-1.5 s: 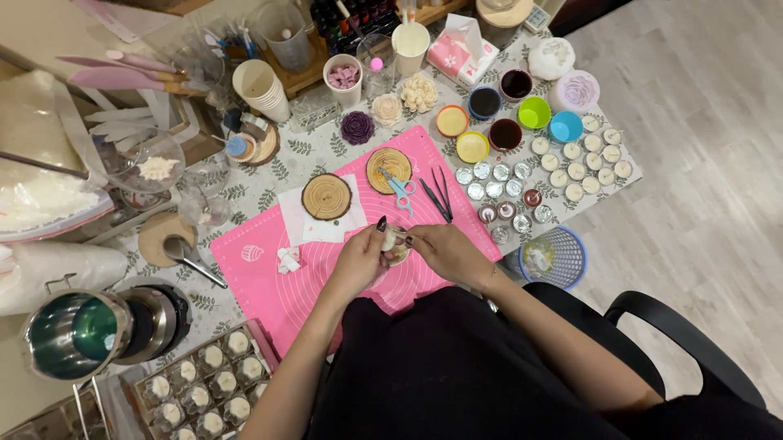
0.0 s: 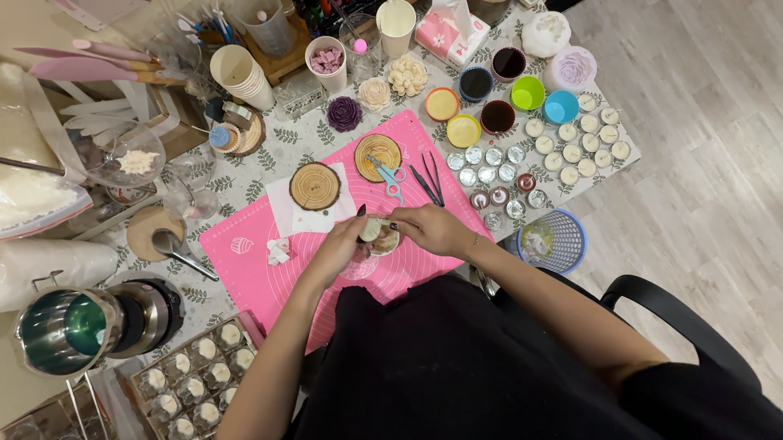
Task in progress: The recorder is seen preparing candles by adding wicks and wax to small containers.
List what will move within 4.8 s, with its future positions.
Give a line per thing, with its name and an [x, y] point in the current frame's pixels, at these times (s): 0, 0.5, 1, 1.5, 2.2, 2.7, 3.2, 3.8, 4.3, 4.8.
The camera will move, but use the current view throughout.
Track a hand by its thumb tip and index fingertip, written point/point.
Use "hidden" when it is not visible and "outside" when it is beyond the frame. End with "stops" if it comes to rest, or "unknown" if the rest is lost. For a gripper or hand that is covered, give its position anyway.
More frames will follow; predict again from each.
wooden craft stick: [388, 222] [390, 221] [393, 231] [405, 229] [381, 236] [379, 234] [398, 238] [419, 234] [396, 226] [369, 243]
metal tealight tin: [369, 230] [376, 226] [365, 235] [357, 233] [371, 247] [372, 245] [366, 238] [364, 234] [370, 238] [375, 250]
left hand: [360, 217]/[379, 227] [371, 227]/[376, 217] [355, 226]/[373, 219] [346, 222]/[367, 216] [360, 229]/[375, 246] [362, 227]/[371, 234] [360, 225]/[368, 231] [352, 219]/[369, 228] [354, 223]/[376, 223] [358, 242]/[357, 223]
right hand: [396, 227]/[391, 225] [399, 229]/[395, 223] [407, 237]/[404, 227] [426, 234]/[418, 224] [394, 241]/[389, 234] [402, 244]/[388, 233] [413, 244]/[405, 234] [439, 246]/[429, 231] [418, 243]/[410, 225] [378, 267]/[369, 232]

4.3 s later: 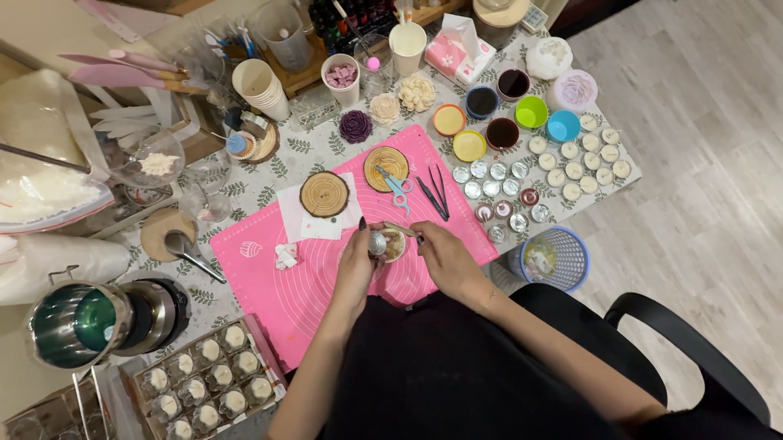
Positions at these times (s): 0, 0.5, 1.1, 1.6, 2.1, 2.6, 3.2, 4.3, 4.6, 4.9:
wooden craft stick: [403, 230] [377, 245] [551, 175] [545, 172] [555, 178] [552, 172] [376, 232] [393, 243] stops
metal tealight tin: [377, 243] [381, 256] [537, 195] [533, 185] stops
metal tealight tin: [571, 192] [571, 192] [571, 192] [571, 192] [559, 188] [542, 192] [376, 236] [383, 239] stops
left hand: [362, 227]/[384, 228] [366, 245]/[366, 228] [384, 237]/[374, 220] [397, 211]/[382, 191] [395, 222]/[393, 221] [386, 229]/[381, 227] [365, 239]/[380, 242] [361, 233]/[386, 229] stops
right hand: [424, 247]/[417, 229] [384, 269]/[377, 234] [537, 190]/[558, 186] [537, 187]/[554, 176] [555, 194]/[567, 174] [539, 184]/[554, 166] [380, 248]/[381, 221] [406, 260]/[410, 252] [403, 259]/[406, 254] [400, 255]/[403, 255]

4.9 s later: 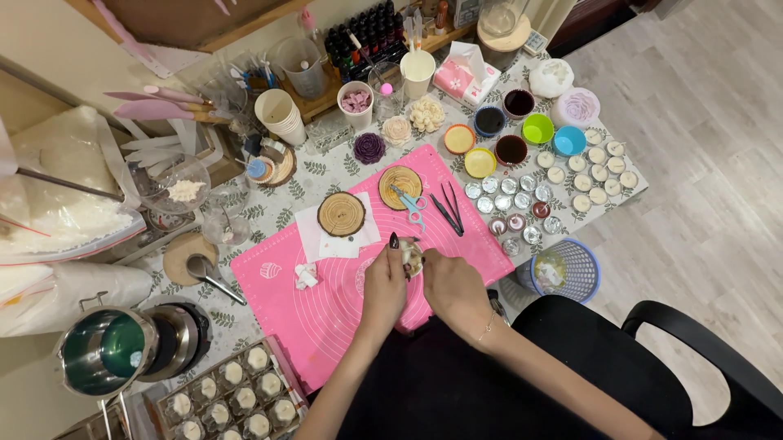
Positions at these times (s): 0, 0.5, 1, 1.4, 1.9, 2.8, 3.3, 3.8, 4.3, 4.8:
wooden craft stick: [418, 252] [411, 244] [408, 244] [411, 240] [403, 238] [404, 237] [413, 248] [427, 250] [420, 255] [398, 244]
metal tealight tin: [405, 251] [397, 249] [393, 249] [393, 242] [389, 245] [393, 242] [387, 252] [384, 252] [374, 257] [385, 260]
left hand: [395, 243]/[411, 245] [387, 241]/[407, 248] [382, 238]/[404, 243] [382, 236]/[403, 246] [377, 238]/[399, 244] [388, 244]/[394, 238] [378, 246]/[387, 248] [373, 246]/[384, 245] [363, 248]/[382, 247] [368, 242]/[393, 261]
right hand: [429, 263]/[430, 264] [424, 254]/[421, 250] [423, 248]/[414, 245] [419, 245]/[414, 241] [415, 241]/[406, 244] [422, 246]/[411, 238] [427, 253]/[423, 243] [445, 255]/[435, 243] [439, 260]/[436, 266] [416, 254]/[402, 242]

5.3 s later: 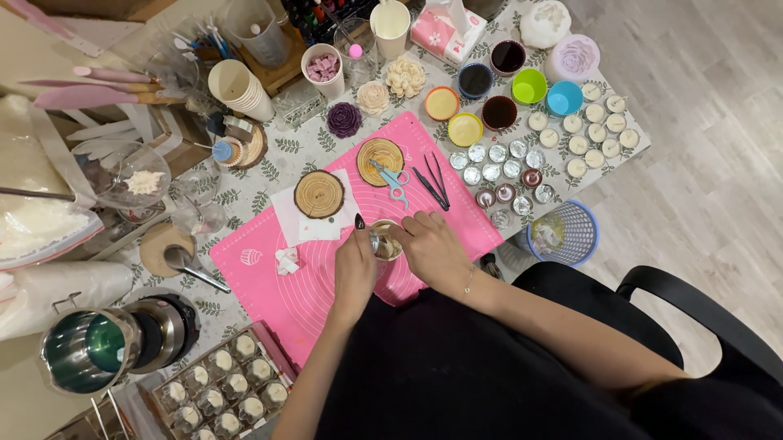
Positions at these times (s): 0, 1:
wooden craft stick: [387, 231] [422, 236]
right hand: [406, 243]/[388, 228] [442, 245]/[424, 229]

